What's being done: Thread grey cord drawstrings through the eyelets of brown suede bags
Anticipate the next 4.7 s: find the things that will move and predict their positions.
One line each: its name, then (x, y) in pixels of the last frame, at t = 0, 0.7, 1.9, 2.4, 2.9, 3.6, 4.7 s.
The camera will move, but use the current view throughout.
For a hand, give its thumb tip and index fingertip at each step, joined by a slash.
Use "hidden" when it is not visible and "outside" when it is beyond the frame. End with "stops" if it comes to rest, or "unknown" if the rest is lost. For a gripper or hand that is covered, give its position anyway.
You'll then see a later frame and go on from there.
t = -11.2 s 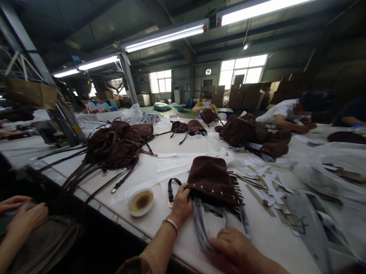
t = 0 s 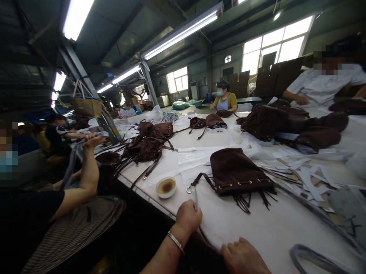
long grey strap: (209, 242) (221, 211) (226, 214) (226, 216) (227, 219) (235, 218) (234, 207)
left hand: (200, 208)/(196, 211) (217, 214)/(215, 215) (223, 214)/(220, 217) unknown
right hand: (229, 256)/(228, 262) (230, 211)/(229, 214) (232, 213)/(234, 215) unknown

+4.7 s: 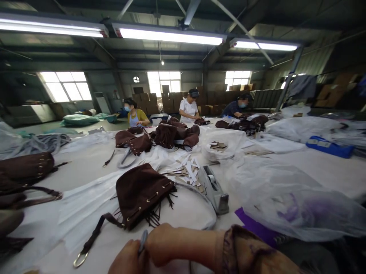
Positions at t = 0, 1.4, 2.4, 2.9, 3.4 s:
long grey strap: (143, 241) (140, 244) (145, 241) (147, 254) (146, 253)
right hand: (151, 263)/(151, 254) (140, 269)/(150, 263) (146, 238)/(151, 234) (147, 247)/(154, 252) (151, 257)/(155, 251)

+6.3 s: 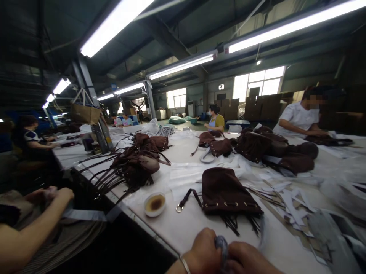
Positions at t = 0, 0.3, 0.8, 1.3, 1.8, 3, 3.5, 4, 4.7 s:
long grey strap: (221, 247) (227, 254) (226, 253) (224, 244) (226, 249) (218, 236) (221, 239) stops
left hand: (219, 250)/(214, 244) (224, 248)/(221, 247) (224, 250)/(225, 242) (222, 256)/(219, 252) (219, 261)/(216, 259) (220, 259)/(221, 252) (213, 247)/(219, 251) (213, 250)/(216, 249) (211, 250)/(216, 250)
right hand: (229, 256)/(231, 264) (243, 264)/(229, 251) (236, 261)/(230, 258) (227, 261)/(229, 260) (232, 256)/(229, 257) (224, 252)/(224, 253) (260, 218)/(253, 212) (272, 210)/(272, 212) (279, 217)/(276, 220)

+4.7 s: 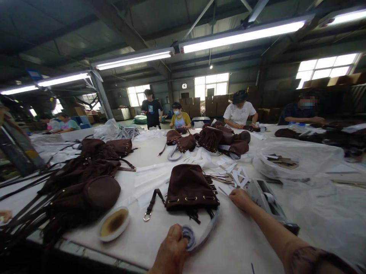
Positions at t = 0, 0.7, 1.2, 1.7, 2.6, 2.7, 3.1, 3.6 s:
long grey strap: (189, 237) (189, 238) (191, 240) (199, 244) (194, 228) (194, 228) (195, 230) (199, 233)
thin cardboard strip: (225, 193) (224, 196) (224, 198) (224, 200) (207, 236) (206, 233) (202, 237) hidden
left hand: (181, 252)/(185, 250) (185, 254)/(188, 254) (189, 255)/(185, 251) (194, 256)/(193, 257) (189, 222)/(193, 224) (189, 222)/(194, 225) (189, 224)/(195, 230) (194, 231)/(198, 233)
right hand: (232, 196)/(230, 199) (229, 200)/(230, 200) (229, 203)/(230, 204) (228, 201)/(229, 202) (203, 231)/(209, 247) (202, 231)/(208, 245) (201, 239)/(204, 253) (201, 243)/(202, 254)

